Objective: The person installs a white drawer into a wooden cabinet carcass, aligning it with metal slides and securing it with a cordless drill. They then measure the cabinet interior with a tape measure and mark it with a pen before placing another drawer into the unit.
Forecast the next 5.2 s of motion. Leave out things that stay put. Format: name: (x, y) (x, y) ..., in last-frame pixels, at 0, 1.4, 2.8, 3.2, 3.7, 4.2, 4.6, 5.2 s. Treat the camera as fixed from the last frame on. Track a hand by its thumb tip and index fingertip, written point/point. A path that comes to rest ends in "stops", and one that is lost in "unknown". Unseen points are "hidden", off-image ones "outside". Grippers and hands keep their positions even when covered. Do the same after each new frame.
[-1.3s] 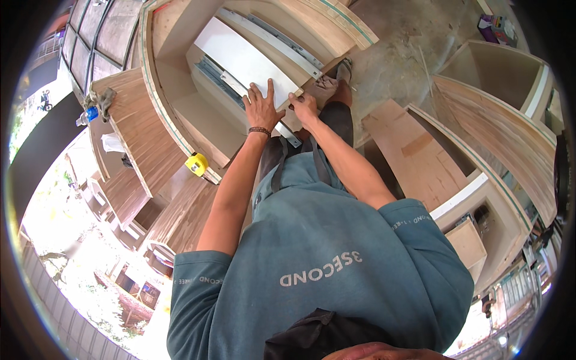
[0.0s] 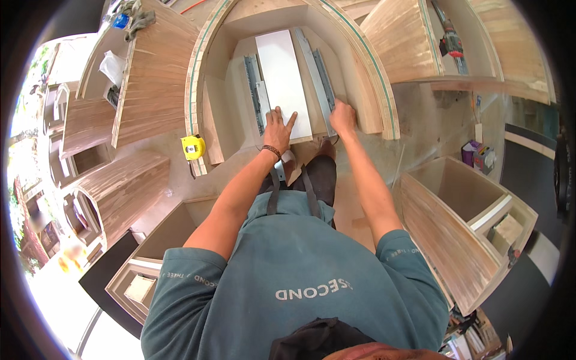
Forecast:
metal drawer slide: (318, 76) (308, 79) stops
left hand: (287, 145)/(295, 113) (286, 139)/(295, 111) (285, 138)/(294, 111) (286, 136)/(295, 110) (286, 133)/(295, 111) (285, 136)/(294, 110) (286, 136)/(295, 111) (290, 133)/(289, 109)
right hand: (334, 107)/(335, 106) (319, 109)/(321, 90) (315, 114)/(323, 94) (322, 109)/(325, 110) (320, 113)/(324, 113) (322, 118)/(329, 119) (315, 146)/(316, 147) (293, 134)/(289, 141)

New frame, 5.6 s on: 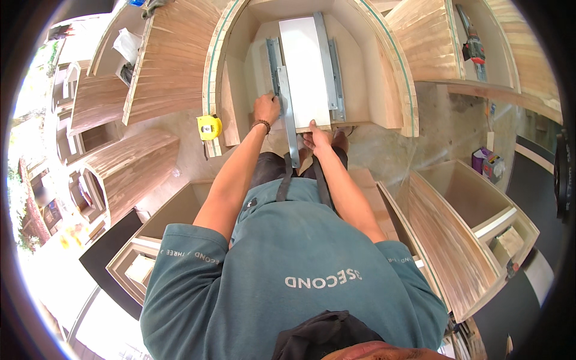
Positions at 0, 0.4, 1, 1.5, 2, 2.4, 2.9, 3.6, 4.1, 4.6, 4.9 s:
metal drawer slide: (283, 90) (281, 85) (281, 83) (286, 85) (285, 86) (282, 75) (278, 71) stops
left hand: (276, 98)/(273, 98) (273, 81)/(271, 83) (273, 74)/(272, 77) (288, 135)/(285, 149) (296, 142)/(292, 157) (288, 120)/(291, 131) (286, 135)/(283, 136) (273, 100)/(271, 87) (278, 115)/(278, 104) (285, 122)/(275, 98) (286, 115)/(274, 94)

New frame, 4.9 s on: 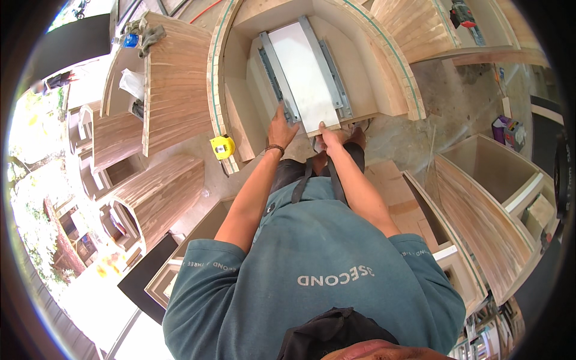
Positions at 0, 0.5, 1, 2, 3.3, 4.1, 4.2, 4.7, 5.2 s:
metal drawer slide: (277, 79) (277, 80) (282, 91) (280, 85) stops
left hand: (296, 122)/(281, 104) (285, 117)/(280, 107) (292, 131)/(285, 119) (301, 132)/(287, 116) (286, 118)/(280, 104) (297, 125)/(283, 100) (296, 124)/(283, 98) (285, 107)/(281, 104) (284, 105)/(281, 102)

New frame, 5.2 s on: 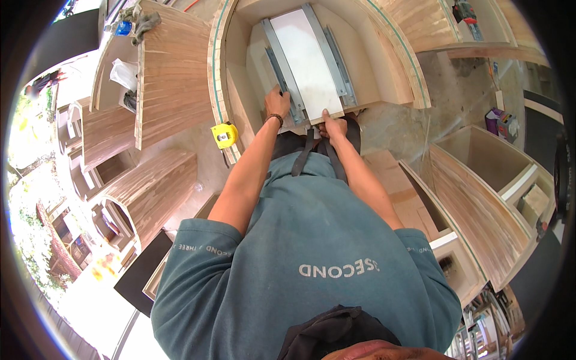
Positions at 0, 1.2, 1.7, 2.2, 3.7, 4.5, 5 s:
left hand: (286, 92)/(282, 89) (287, 95)/(282, 89) (287, 98)/(282, 92) (287, 97)/(283, 92) (328, 112)/(325, 94) (327, 119)/(321, 105) (315, 79)/(291, 72)
right hand: (323, 111)/(323, 121) (323, 112)/(323, 121) (323, 111)/(323, 120) (323, 111)/(323, 121) (378, 140)/(375, 149) (403, 144)/(396, 148) (471, 60)/(468, 61)

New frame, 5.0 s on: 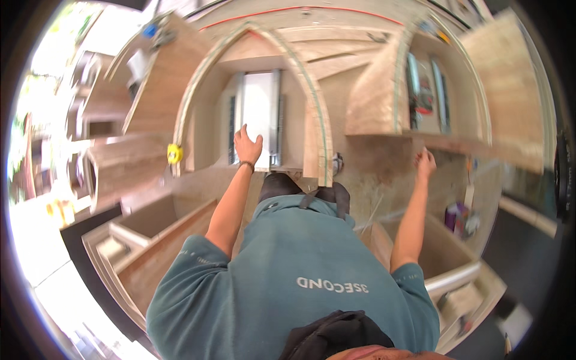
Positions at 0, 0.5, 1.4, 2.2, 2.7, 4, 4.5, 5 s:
small plastic bag of screws: (427, 27) (427, 27) (422, 26) (421, 13) (252, 45) (245, 45) stops
left hand: (259, 137)/(243, 126) (254, 139)/(229, 127) (257, 180)/(231, 177) (296, 210)/(274, 213) (308, 212)/(290, 219) (330, 219)/(324, 232) (341, 225)/(334, 237) (334, 229)/(328, 239)
right hand: (423, 150)/(420, 151) (368, 132)/(367, 132) (430, 28)/(428, 28) (420, 13)/(419, 11) (256, 40)/(260, 39) (251, 42)/(254, 37) (246, 41)/(248, 39) (248, 38)/(248, 35)

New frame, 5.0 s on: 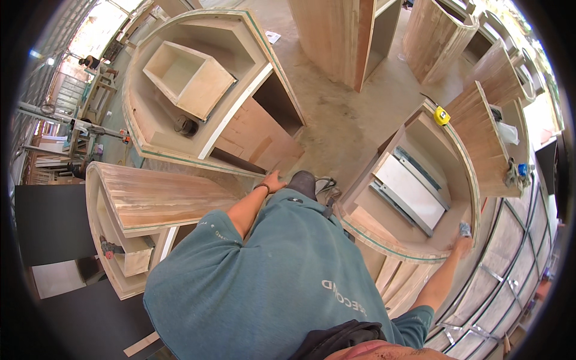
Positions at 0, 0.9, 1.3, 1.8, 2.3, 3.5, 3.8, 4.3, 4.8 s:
grey and red cordless drill: (339, 324) (339, 324) (339, 324) (332, 316) (335, 323) (352, 202) (356, 207) (365, 199) (370, 178)
handful of small screws: hidden (420, 247) (377, 267) (380, 236) (364, 236) (388, 179) (388, 188) (386, 183) hidden
left hand: (286, 184)/(278, 171) (429, 223)/(421, 244) (388, 264)/(380, 267) (385, 240)/(385, 239) (376, 237)/(373, 239) (400, 182)/(394, 188) (399, 192)/(393, 197) (396, 189)/(383, 188) (392, 202)/(401, 210)
right hand: (466, 236)/(467, 237) (420, 252)/(423, 252) (383, 274)/(384, 277) (323, 310)/(321, 315) (344, 314)/(343, 316) (351, 191)/(358, 214) (356, 196)/(378, 217) (363, 188)/(378, 213) (369, 172)/(374, 191)

